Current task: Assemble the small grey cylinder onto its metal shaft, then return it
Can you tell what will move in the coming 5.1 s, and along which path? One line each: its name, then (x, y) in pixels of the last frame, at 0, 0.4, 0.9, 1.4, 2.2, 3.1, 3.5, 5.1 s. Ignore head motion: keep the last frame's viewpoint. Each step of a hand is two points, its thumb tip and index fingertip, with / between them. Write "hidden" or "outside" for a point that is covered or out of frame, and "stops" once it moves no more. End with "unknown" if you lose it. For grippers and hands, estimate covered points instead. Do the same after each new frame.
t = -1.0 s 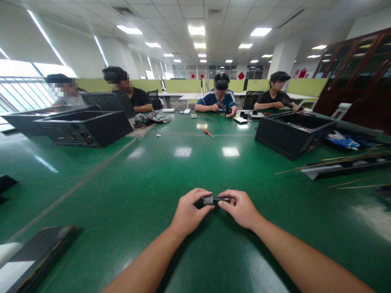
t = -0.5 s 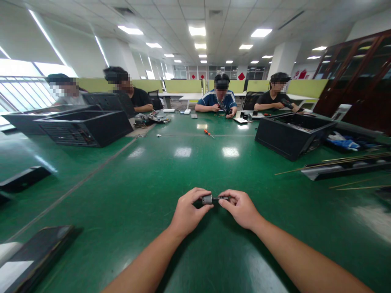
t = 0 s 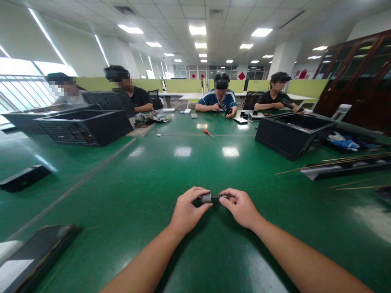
grey cylinder with metal shaft: (206, 198) (206, 197) (205, 197) (204, 195) (201, 194) (113, 219) hidden (104, 242)
small metal coil spring: (224, 197) (224, 196) (225, 196) (225, 194) (227, 194) (220, 202) (217, 207) hidden
left hand: (211, 204)/(211, 194) (210, 203)/(210, 193) (209, 202)/(210, 192) (208, 201)/(208, 191) (207, 199)/(206, 190) (123, 220)/(121, 214) (154, 225)/(147, 202) unknown
right hand: (221, 200)/(219, 199) (221, 199)/(219, 198) (222, 198)/(220, 197) (223, 197)/(221, 195) (223, 196)/(223, 195) (239, 178)/(234, 189) (220, 212)/(214, 209) (217, 221)/(206, 217)

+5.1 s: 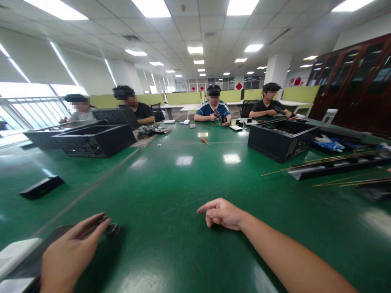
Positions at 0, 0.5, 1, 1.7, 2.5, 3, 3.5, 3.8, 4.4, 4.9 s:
grey cylinder with metal shaft: (112, 230) (124, 211) (200, 202) (197, 202) stops
right hand: (205, 216)/(197, 214) (204, 216)/(197, 212) (212, 209)/(210, 191) (209, 211)/(208, 202) (209, 205)/(208, 204) stops

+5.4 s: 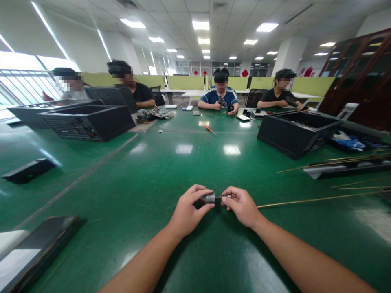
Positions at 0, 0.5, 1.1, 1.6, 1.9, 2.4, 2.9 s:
grey cylinder with metal shaft: (210, 198) (208, 196) (207, 195) (206, 195) (207, 195) (190, 184) (157, 186)
left hand: (212, 204)/(214, 194) (210, 203)/(212, 192) (209, 203)/(211, 191) (209, 202)/(210, 191) (209, 201)/(210, 190) (195, 185)/(193, 175) (167, 189)/(161, 182)
right hand: (222, 199)/(222, 200) (223, 195)/(223, 199) (224, 195)/(223, 196) (226, 193)/(225, 195) (226, 193)/(226, 195) stops

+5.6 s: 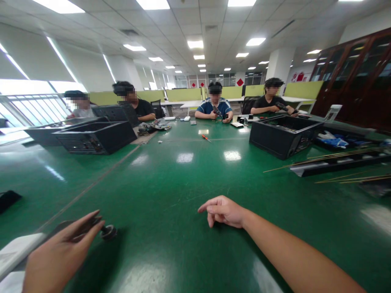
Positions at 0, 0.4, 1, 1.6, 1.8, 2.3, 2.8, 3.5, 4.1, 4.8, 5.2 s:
grey cylinder with metal shaft: (109, 233) (107, 231) (199, 196) (198, 196) (198, 196) (199, 198) (199, 197) (198, 195) stops
small metal coil spring: hidden hidden (207, 191) (213, 199) (214, 199) (214, 199) (214, 198) (216, 196) stops
right hand: (206, 211)/(199, 214) (206, 211)/(198, 214) (215, 202)/(214, 185) (211, 204)/(210, 197) (211, 205)/(209, 199) (210, 201)/(211, 200) (211, 202)/(212, 200) (211, 200)/(212, 198) stops

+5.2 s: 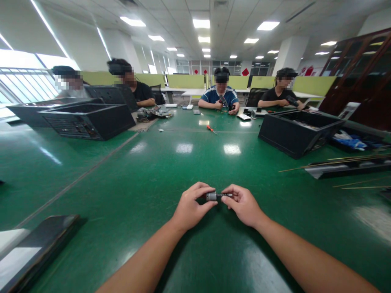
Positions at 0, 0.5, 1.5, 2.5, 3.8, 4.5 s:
grey cylinder with metal shaft: (211, 196) (211, 196) (209, 194) (207, 193) (139, 198) (92, 254)
small metal coil spring: (227, 195) (227, 195) (228, 192) (229, 191) (243, 183) (225, 204)
left hand: (215, 202)/(216, 192) (214, 202)/(216, 192) (212, 198)/(214, 189) (211, 198)/(212, 188) (142, 202)/(131, 186) (186, 220)/(185, 199)
right hand: (222, 199)/(222, 197) (222, 197)/(223, 197) (224, 193)/(224, 193) (226, 191)/(224, 191) (246, 174)/(241, 186) (228, 204)/(223, 206)

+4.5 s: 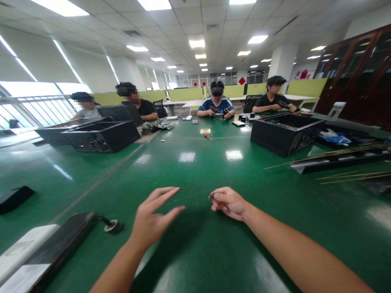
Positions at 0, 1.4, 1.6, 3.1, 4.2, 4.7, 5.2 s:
grey cylinder with metal shaft: (112, 226) hidden (113, 220) (204, 192) stops
right hand: (213, 195)/(211, 199) (210, 197)/(202, 202) (208, 199)/(201, 204) (211, 197)/(211, 193) stops

